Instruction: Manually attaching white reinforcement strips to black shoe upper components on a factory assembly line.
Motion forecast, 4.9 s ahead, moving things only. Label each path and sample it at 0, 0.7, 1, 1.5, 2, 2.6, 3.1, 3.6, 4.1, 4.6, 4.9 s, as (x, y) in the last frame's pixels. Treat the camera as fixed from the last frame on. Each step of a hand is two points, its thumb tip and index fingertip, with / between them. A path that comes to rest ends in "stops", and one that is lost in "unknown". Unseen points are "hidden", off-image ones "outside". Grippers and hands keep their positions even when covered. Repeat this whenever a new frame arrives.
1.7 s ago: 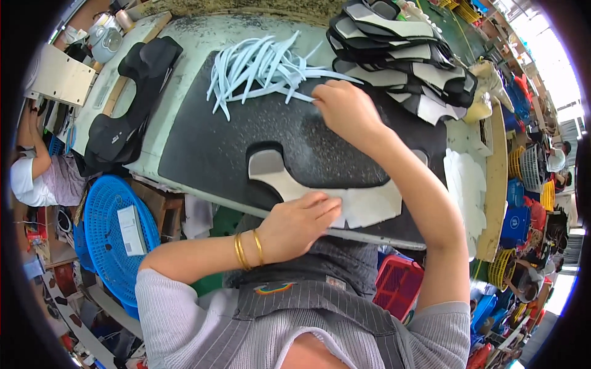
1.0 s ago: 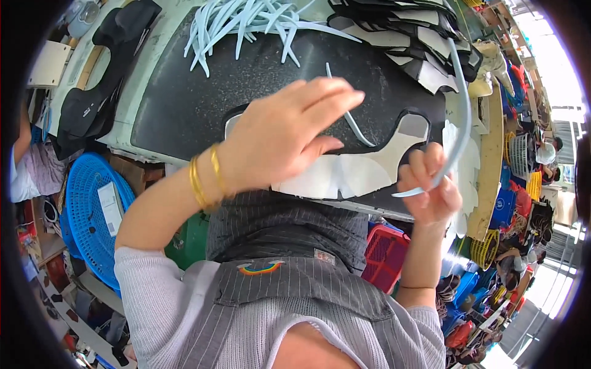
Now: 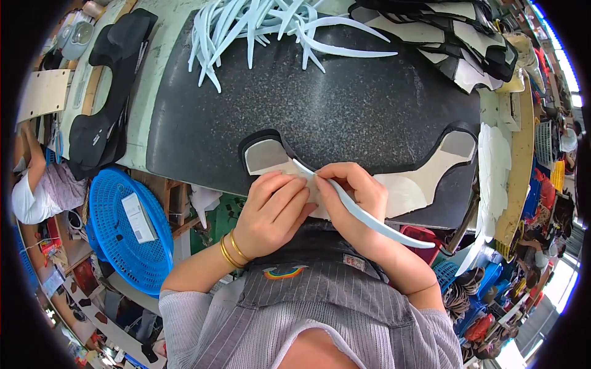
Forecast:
black shoe upper with pale lining: (342, 196) (354, 199) (354, 199) (362, 196) (365, 193) (350, 198) (362, 181) (358, 183) (352, 183) (344, 193) (344, 192)
light blue foam strip: (358, 214) (367, 181) (357, 177) (362, 175) (369, 170) (358, 174) (367, 163) hidden hidden hidden hidden
left hand: (304, 207)/(306, 190) (326, 236)/(323, 183) (354, 232)/(351, 190) (377, 238)/(371, 181) (400, 236)/(396, 182) (407, 239)/(410, 179) (363, 215)/(381, 199) (332, 225)/(351, 215) (327, 167)/(332, 159) (321, 186)/(328, 174) (319, 195)/(326, 173)
right hand: (320, 181)/(324, 176) (373, 189)/(377, 182) (370, 182)/(376, 174) (395, 183)/(400, 173) (415, 179)/(420, 171) (424, 165)/(425, 160) (446, 164)/(459, 169) (380, 199)/(365, 177) (371, 190)/(371, 167) (370, 207)/(363, 184) (371, 210)/(365, 183)

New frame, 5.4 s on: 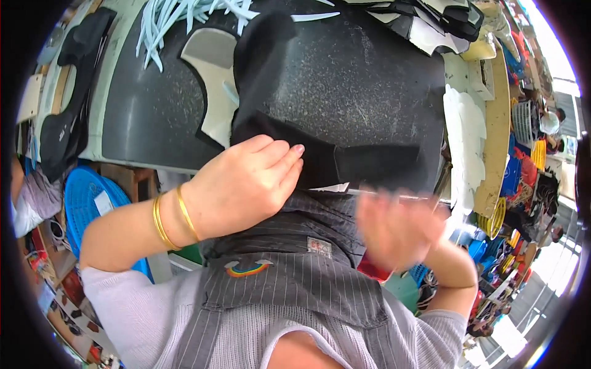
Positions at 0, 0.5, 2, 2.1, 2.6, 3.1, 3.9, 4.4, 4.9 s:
black shoe upper with pale lining: (309, 164) (301, 152) (297, 166) (301, 166) (301, 165) (290, 165) (296, 147) (290, 150) (305, 149)
left hand: (275, 186)/(289, 162) (323, 179)/(330, 153) (347, 183)/(361, 150) (349, 183)/(362, 152) (352, 183)/(364, 143) (357, 185)/(378, 133) (286, 208)/(290, 193) (231, 165)/(198, 138) (243, 150)/(232, 143)
right hand: (362, 213)/(353, 211) (338, 198)/(350, 158) (368, 134)/(373, 125) (369, 134)/(373, 127) (377, 121)/(381, 114) (371, 110)/(386, 106) (277, 223)/(275, 156) (268, 168)/(263, 141) (270, 129)/(287, 136)

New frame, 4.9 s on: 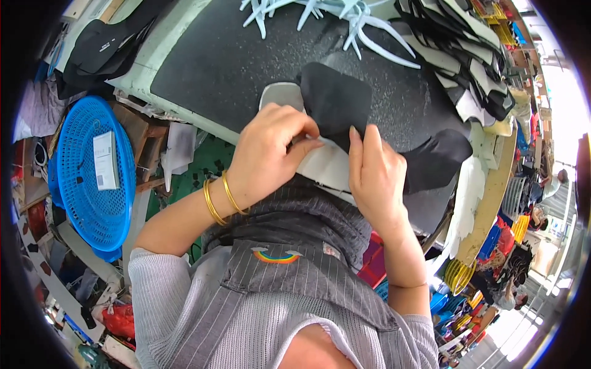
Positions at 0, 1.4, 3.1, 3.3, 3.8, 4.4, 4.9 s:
black shoe upper with pale lining: (374, 164) (364, 172) (354, 167) stops
left hand: (316, 144)/(310, 135) (300, 113)/(298, 106) (293, 117)/(285, 106) (289, 107)/(281, 100) (285, 104)/(283, 101) (298, 103)/(285, 93) (296, 104)/(294, 94)
right hand: (349, 136)/(361, 148) (335, 149)/(348, 161) (320, 170)/(321, 142) (311, 169)/(319, 134) (290, 177)/(305, 123) (277, 167)/(297, 113) (283, 164)/(298, 117)

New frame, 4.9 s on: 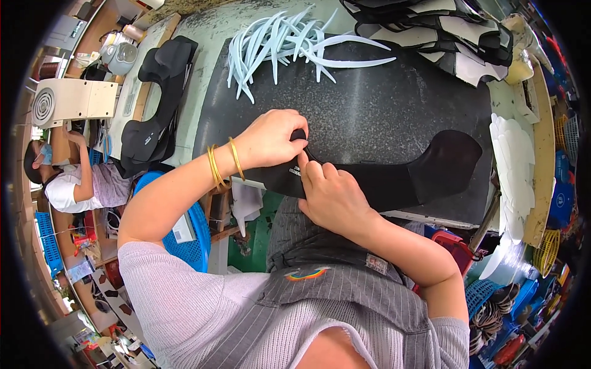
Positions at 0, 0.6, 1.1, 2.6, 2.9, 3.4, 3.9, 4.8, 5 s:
left hand: (301, 145)/(299, 137) (295, 141)/(290, 116) (301, 143)/(295, 135) (298, 136)/(297, 115) (286, 144)/(276, 127) (288, 130)/(280, 117) (296, 132)/(288, 119) (324, 205)/(334, 180) (347, 212)/(360, 191)
right hand: (308, 196)/(306, 156) (312, 205)/(304, 155) (319, 206)/(305, 159) (312, 200)/(301, 153) (311, 210)/(305, 155) (320, 203)/(300, 150) (316, 199)/(294, 155) (381, 214)/(373, 199) (376, 218)/(374, 200)

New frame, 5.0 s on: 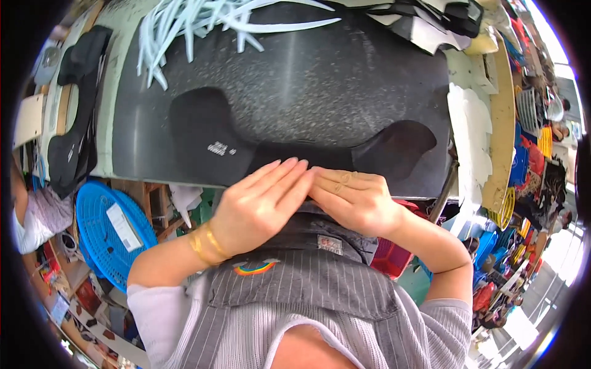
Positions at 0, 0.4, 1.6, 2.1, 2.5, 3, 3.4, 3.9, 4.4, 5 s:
black shoe upper with pale lining: (303, 161) (309, 162) (309, 159) (309, 163) (308, 151) (306, 150) (311, 146) (320, 144) stops
left hand: (289, 199)/(302, 174) (289, 198)/(305, 174) (231, 132)/(231, 97) (229, 103)/(230, 95) (220, 118)/(222, 110) (227, 125)/(227, 121) (230, 113)/(220, 94) (238, 114)/(226, 104) (218, 144)/(210, 107) (252, 193)/(233, 123)
right hand: (324, 201)/(320, 181) (359, 182)/(377, 133) (260, 192)/(259, 152) (234, 183)/(230, 141) (248, 189)/(236, 152) (249, 187)/(234, 157) (246, 176)/(232, 147) (243, 183)/(229, 137) (238, 182)/(230, 123) (320, 181)/(301, 161)

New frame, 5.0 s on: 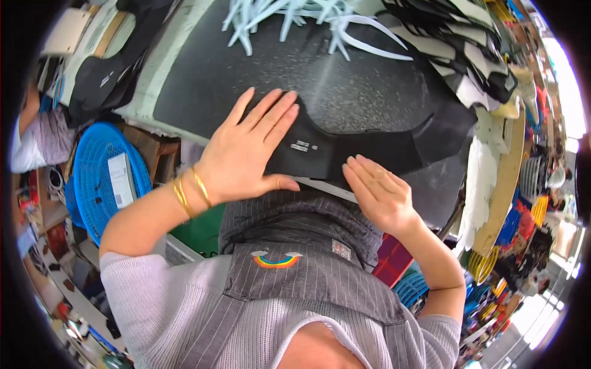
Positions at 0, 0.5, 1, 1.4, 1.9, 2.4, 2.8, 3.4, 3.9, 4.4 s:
black shoe upper with pale lining: (365, 152) (367, 147) (338, 182) (70, 38) (144, 32) stops
black shoe upper with pale lining: hidden hidden (470, 6) (470, 6) (470, 6) (491, 59) (402, 189) stops
white reinforcement piece: hidden hidden hidden hidden hidden hidden hidden (491, 179) (475, 173) (370, 176)
left hand: (294, 183)/(301, 113) (356, 169)/(364, 154) (298, 142)/(317, 145) (138, 17)/(125, 13) (427, 10)/(423, 2) (480, 46)/(482, 32) (360, 148)/(367, 129) (464, 216)/(464, 194) (376, 229)/(397, 207) (337, 162)/(341, 140)
right hand: (356, 188)/(348, 166) (396, 174)/(399, 160) (375, 152)/(356, 141) (395, 115)/(374, 126) (489, 19)/(487, 13) (489, 82)/(512, 74) (452, 195)/(462, 190) (495, 178)/(496, 179) (496, 206)/(496, 185) (393, 180)/(395, 162)

